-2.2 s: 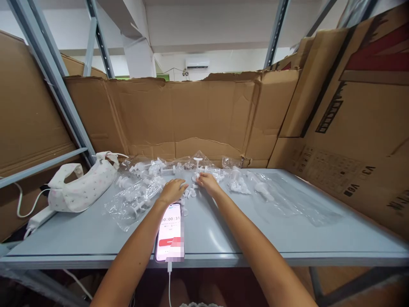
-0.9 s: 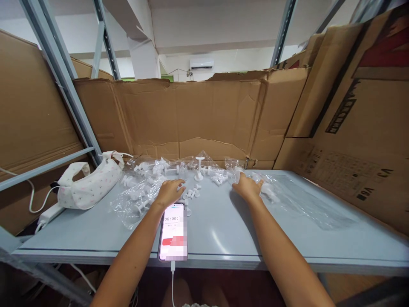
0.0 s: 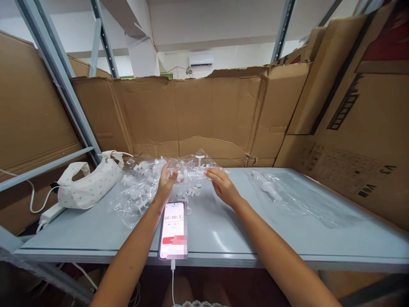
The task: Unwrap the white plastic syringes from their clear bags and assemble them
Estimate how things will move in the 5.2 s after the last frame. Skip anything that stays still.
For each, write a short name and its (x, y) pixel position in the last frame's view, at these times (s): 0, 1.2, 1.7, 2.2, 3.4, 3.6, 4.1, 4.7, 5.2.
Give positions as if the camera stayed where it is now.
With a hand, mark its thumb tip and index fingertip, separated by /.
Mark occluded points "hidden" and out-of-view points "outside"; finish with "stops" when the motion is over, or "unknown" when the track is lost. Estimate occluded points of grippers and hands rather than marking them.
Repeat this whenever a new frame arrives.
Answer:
white plastic syringe: (194, 175) (202, 175) (212, 171) (211, 170) (205, 171) (200, 173) (189, 173) (182, 174) (170, 164)
clear plastic bag: (192, 173) (199, 175) (210, 171) (213, 167) (216, 169) (219, 169) (224, 169) (231, 166) (236, 163)
left hand: (177, 171)/(172, 161) (173, 170)/(176, 170) (179, 174)/(186, 169) (185, 183)/(185, 165) (183, 181)/(186, 179) (176, 179)/(180, 179) (159, 180)/(168, 178) (152, 180)/(161, 177) (143, 176)/(149, 171)
right hand: (214, 180)/(203, 174) (225, 168)/(222, 168) (240, 161)/(233, 162) (228, 167)/(227, 167) (235, 163)/(235, 163) (242, 161)/(240, 163) (245, 160)/(245, 162) (247, 159)/(249, 159) (251, 159)/(252, 159)

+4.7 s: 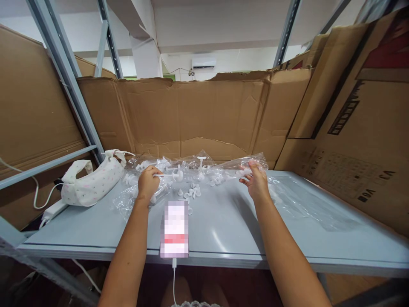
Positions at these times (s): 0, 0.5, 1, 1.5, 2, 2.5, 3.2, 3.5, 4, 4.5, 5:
white plastic syringe: (184, 174) (173, 164) (174, 161) (174, 160) (146, 140) (197, 159) (213, 200) (210, 200) (208, 197) (209, 200) (209, 200)
clear plastic bag: (233, 167) (238, 165) (234, 163) (237, 162) (228, 163) (240, 161) (247, 156) (244, 158) (240, 160) (229, 161) (212, 170)
left hand: (154, 179)/(163, 176) (146, 175)/(152, 170) (147, 175)/(153, 170) (148, 175)/(154, 170) (164, 168)/(168, 173) (182, 178)/(180, 183) (194, 196)/(195, 199) (193, 195)/(194, 198) (187, 191)/(188, 192) (187, 189)/(188, 186) (190, 181)/(194, 175)
right hand: (249, 161)/(251, 161) (253, 161)/(254, 162) (240, 164)/(241, 158) (247, 162)/(247, 156) (242, 165)/(242, 162) (258, 163)/(256, 160) (274, 166)/(271, 163) (271, 166)/(268, 164) (267, 166)/(264, 163) (258, 163)/(254, 161) (231, 167)/(227, 164)

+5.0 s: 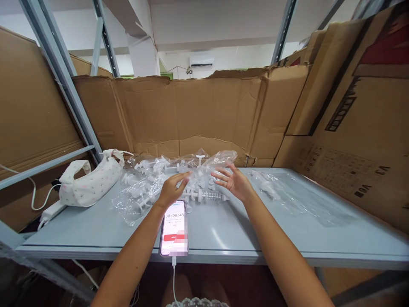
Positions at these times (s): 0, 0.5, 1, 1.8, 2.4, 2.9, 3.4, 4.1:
clear plastic bag: (211, 168) (217, 159) (215, 174) (207, 223) (219, 217) (222, 215) (218, 212) (212, 236)
left hand: (189, 180)/(193, 174) (192, 179)/(199, 181) (189, 181)/(198, 181) (186, 175)/(185, 179) (189, 177)/(187, 178) (185, 181)/(186, 174) (183, 175)/(181, 170) (191, 182)/(192, 181)
right hand: (230, 165)/(225, 162) (226, 167)/(221, 166) (224, 171)/(223, 171) (207, 194)/(205, 198) (209, 185)/(207, 189) (213, 180)/(211, 186) stops

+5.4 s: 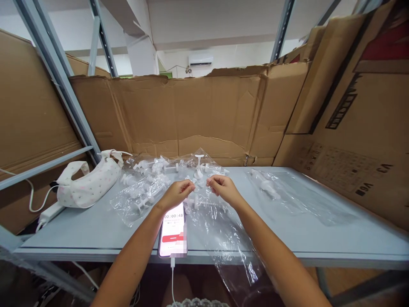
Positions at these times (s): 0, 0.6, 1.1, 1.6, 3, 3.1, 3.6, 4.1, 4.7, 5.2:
clear plastic bag: (225, 235) (227, 235) (220, 222) (206, 208) (197, 165) (199, 163) (213, 154) (212, 153) (204, 153) (202, 153)
left hand: (195, 186)/(193, 193) (195, 186)/(191, 192) (189, 180)/(194, 185) (188, 178)/(190, 186) (190, 181)/(190, 182) (189, 180)/(189, 178) (190, 189)/(197, 186) (192, 184)/(193, 185) (187, 178)/(181, 167) (186, 178)/(184, 176)
right hand: (207, 179)/(207, 187) (211, 176)/(210, 182) (222, 168)/(219, 173) (214, 173)/(212, 174) (210, 179)/(208, 177) (209, 180)/(207, 180) (216, 172)/(215, 172) (215, 173)/(214, 172) (206, 182)/(206, 170) (207, 181)/(206, 175)

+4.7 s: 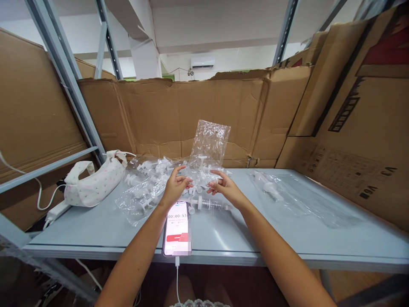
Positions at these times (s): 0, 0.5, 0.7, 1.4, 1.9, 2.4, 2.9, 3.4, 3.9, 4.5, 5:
clear plastic bag: (208, 154) (206, 154) (207, 153) (199, 170) (207, 187) (203, 199) (213, 218) (214, 218) (219, 207) (179, 167) (211, 149)
left hand: (191, 179)/(185, 168) (190, 178)/(188, 177) (190, 180)/(188, 179) (198, 185)/(191, 179) (203, 192)/(197, 180) (198, 188)/(192, 178) (196, 185)/(192, 176) (193, 181)/(192, 177) (203, 196)/(203, 181) (177, 167)/(176, 167) (183, 171)/(181, 168)
right hand: (210, 183)/(210, 171) (211, 182)/(210, 176) (212, 183)/(210, 179) (207, 189)/(207, 187) (203, 191)/(206, 187) (204, 192)/(206, 190) (205, 186)/(208, 187) (207, 185)/(209, 186) (208, 186)/(211, 187) (205, 194)/(205, 190) (227, 172)/(228, 173)

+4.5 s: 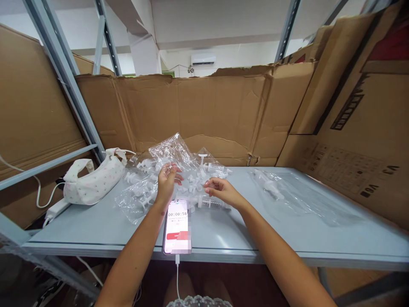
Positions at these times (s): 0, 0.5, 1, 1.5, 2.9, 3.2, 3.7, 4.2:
white plastic syringe: (209, 201) (209, 201) (209, 201) (209, 201) (229, 162) (220, 162) (213, 170) (210, 171)
clear plastic bag: (179, 165) (212, 147) (257, 171) (291, 190) stops
left hand: (177, 165)/(176, 165) (183, 170)/(181, 166) (187, 188)/(186, 184) (182, 191)/(185, 185) (197, 207)/(195, 180) (200, 203)/(201, 183) (194, 199)/(192, 179) (195, 189)/(196, 179)
right hand: (205, 192)/(206, 189) (228, 170)/(229, 172) unknown

